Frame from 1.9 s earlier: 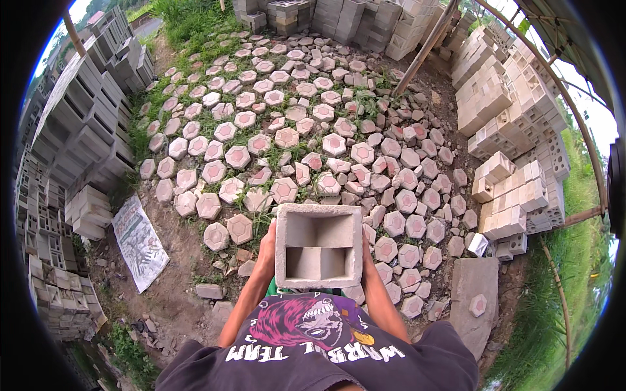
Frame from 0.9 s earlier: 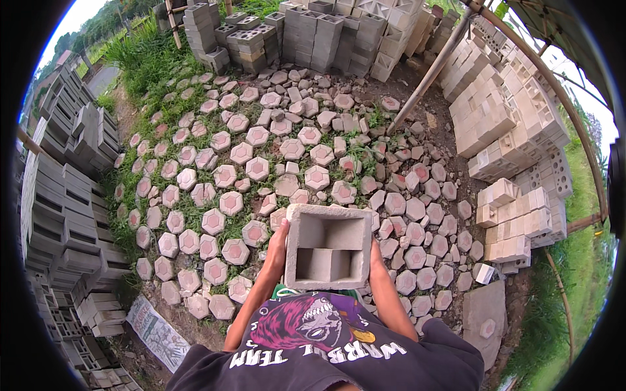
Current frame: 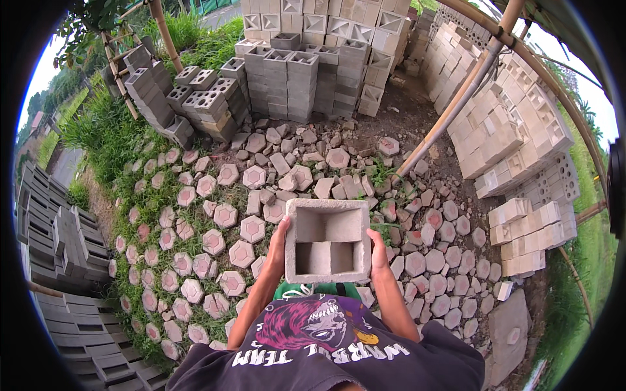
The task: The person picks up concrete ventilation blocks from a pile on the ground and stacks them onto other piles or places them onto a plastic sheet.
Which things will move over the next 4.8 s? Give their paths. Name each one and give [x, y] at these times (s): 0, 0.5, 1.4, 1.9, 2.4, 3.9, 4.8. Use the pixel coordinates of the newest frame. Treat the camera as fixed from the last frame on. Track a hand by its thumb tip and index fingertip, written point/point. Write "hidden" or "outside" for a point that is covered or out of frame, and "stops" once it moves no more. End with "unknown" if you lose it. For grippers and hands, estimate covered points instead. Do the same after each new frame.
light grey square concrete ventilation block: [328, 240] [321, 142] [314, 79] [312, 55] [316, 46] [315, 50] [308, 49]
left hand: [286, 220]/[304, 223] [289, 128]/[299, 137] [294, 78]/[297, 88] [293, 58]/[298, 67] [306, 49]/[302, 52] [313, 50]/[309, 57] [308, 51]/[297, 55]
right hand: [370, 231]/[357, 229] [353, 137]/[343, 140] [334, 75]/[330, 85] [325, 54]/[329, 62] [327, 47]/[329, 51] [324, 54]/[328, 54] [315, 55]/[322, 55]

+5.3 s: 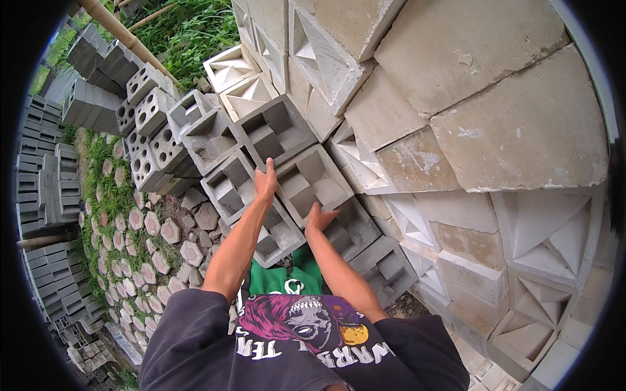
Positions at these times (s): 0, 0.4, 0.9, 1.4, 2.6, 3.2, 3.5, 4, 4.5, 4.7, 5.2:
left hand: [269, 161]/[256, 169] [272, 160]/[257, 170] [259, 263]/[270, 271] [184, 328]/[201, 334] [128, 351]/[131, 352] outside/[156, 390] outside outside outside outside outside
right hand: [315, 204]/[336, 201] [320, 205]/[337, 204] [291, 251]/[305, 234] [192, 320]/[194, 318] [124, 349]/[126, 346] [145, 385]/[143, 380] outside outside outside outside outside

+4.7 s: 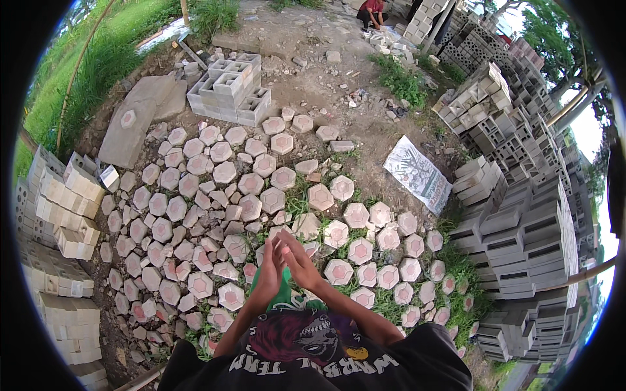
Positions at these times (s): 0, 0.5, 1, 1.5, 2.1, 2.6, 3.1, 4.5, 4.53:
left hand: [266, 243]/[279, 237] [278, 153]/[286, 158] [230, 122]/[229, 122] [235, 86]/[232, 83] [216, 71]/[217, 64] [201, 67]/[201, 65] [205, 74]/[203, 77] [214, 98]/[220, 102] [215, 98]/[220, 100]
right hand: [284, 251]/[281, 235] [294, 172]/[292, 168] [260, 124]/[259, 128] [259, 83]/[257, 88] [244, 71]/[243, 76] [231, 64]/[231, 69] [232, 75]/[233, 80] [247, 89]/[244, 96] [246, 90]/[242, 95]

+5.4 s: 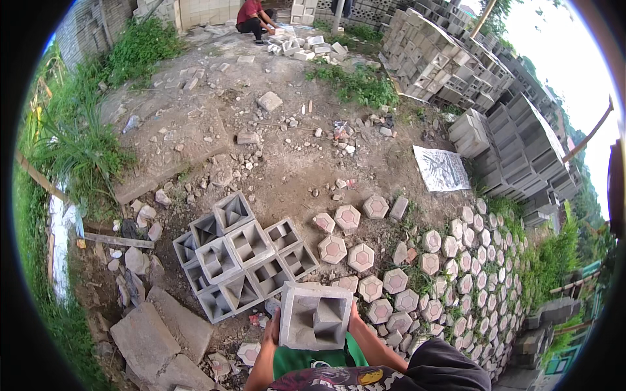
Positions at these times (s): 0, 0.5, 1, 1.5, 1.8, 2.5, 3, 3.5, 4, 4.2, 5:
grey square concrete ventilation block: [315, 317] [390, 322] [446, 350] [478, 339] [506, 325] [516, 349] [510, 368] [513, 382] [517, 385] [514, 390] outside
right hand: [347, 291]/[330, 293] [417, 317]/[397, 310] [450, 360]/[440, 349] [472, 362]/[469, 350] [499, 350]/[491, 342] [503, 368]/[500, 362] [495, 388]/[495, 381] outside outside outside outside

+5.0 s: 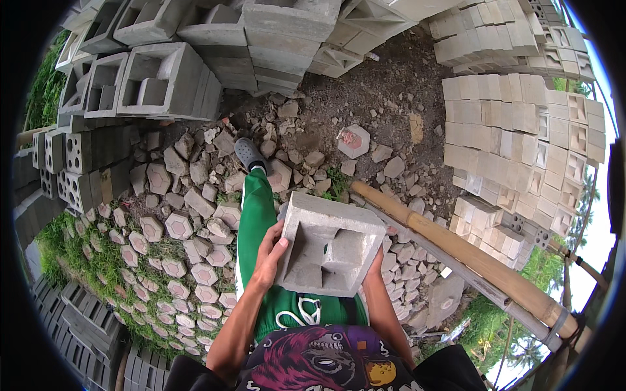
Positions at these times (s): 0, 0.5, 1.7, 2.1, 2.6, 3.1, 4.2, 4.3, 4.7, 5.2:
grey square concrete ventilation block: [330, 246] [317, 117] outside outside outside outside outside stops
left hand: [287, 240]/[283, 221] [269, 142]/[261, 106] outside outside outside outside [215, 69]/[228, 70] [195, 114]/[205, 113] [139, 214]/[152, 212] [188, 264]/[189, 266]
right hand: [380, 234]/[360, 225] [388, 89]/[353, 92] outside outside [329, 5]/outside [334, 5]/outside [348, 40]/[333, 57] [317, 60]/[309, 76] [194, 118]/[198, 131] [123, 153]/[130, 157]

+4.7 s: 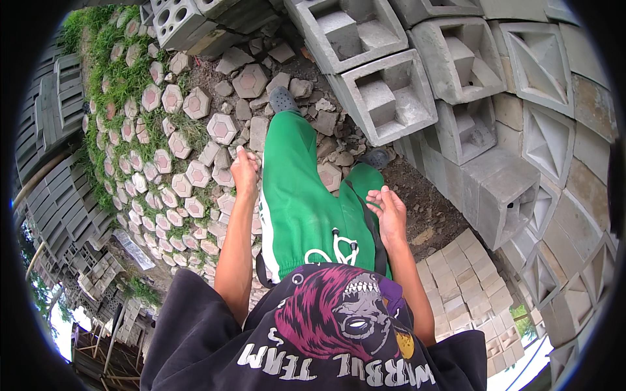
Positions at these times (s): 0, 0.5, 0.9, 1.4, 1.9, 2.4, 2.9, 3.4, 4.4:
left hand: [241, 146]/[256, 157] [227, 200]/[226, 200] [220, 180]/[217, 190] [245, 204]/[247, 211] [212, 17]/[215, 22] outside outside outside outside
right hand: [387, 186]/[377, 190] [327, 148]/[324, 151] [376, 138]/[374, 141] [287, 151]/[290, 151] outside outside outside outside outside

